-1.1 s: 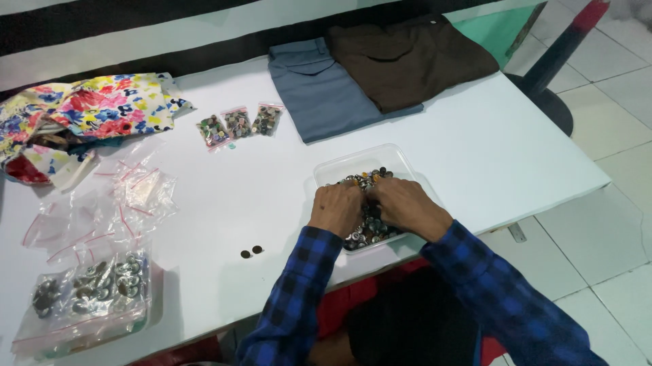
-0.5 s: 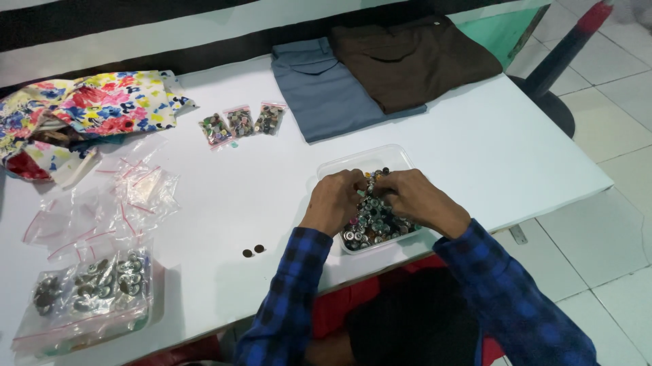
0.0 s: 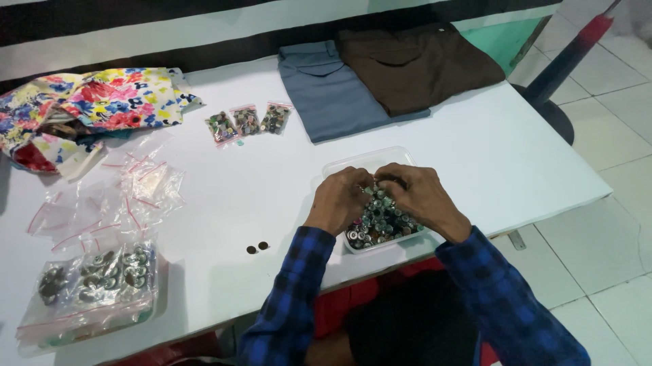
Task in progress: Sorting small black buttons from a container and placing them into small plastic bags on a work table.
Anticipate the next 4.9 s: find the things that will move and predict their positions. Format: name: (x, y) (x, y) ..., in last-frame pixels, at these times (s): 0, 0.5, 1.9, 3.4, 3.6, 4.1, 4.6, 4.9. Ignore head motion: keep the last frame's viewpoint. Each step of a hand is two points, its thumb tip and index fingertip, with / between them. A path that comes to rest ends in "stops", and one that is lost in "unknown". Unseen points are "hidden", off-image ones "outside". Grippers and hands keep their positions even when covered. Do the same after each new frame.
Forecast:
left hand: (368, 198)/(371, 187) (377, 205)/(380, 198) (346, 207)/(360, 176) (360, 224)/(363, 222) (362, 223)/(365, 224) (367, 228)/(369, 218) (369, 236)/(366, 222) (361, 227)/(361, 219)
right hand: (382, 183)/(373, 175) (400, 179)/(393, 173) (369, 223)/(370, 216) (387, 218)/(391, 213) (386, 217)/(389, 212) (388, 220)/(390, 214) (385, 219)/(381, 213) (383, 217)/(377, 212)

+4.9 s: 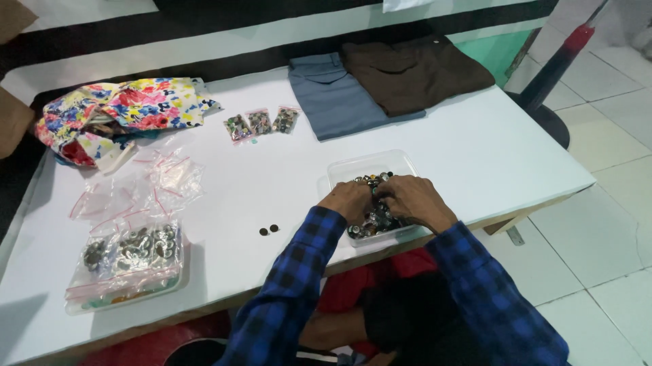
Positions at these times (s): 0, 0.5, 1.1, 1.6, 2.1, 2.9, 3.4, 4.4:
small dark button: hidden hidden hidden hidden hidden hidden (374, 181) (263, 236)
left hand: (364, 212)/(364, 205) (366, 213)/(368, 212) (365, 215)/(368, 216) (373, 207)/(374, 200) (372, 202)/(371, 190) (369, 210)/(368, 211) (366, 198)/(372, 185) (262, 240)/(262, 233)
right hand: (383, 198)/(378, 195) (383, 195)/(386, 193) (384, 198)/(378, 193) (383, 198)/(379, 192) (382, 193)/(381, 182) (383, 205)/(383, 198) (385, 188)/(375, 185) (267, 236)/(265, 235)

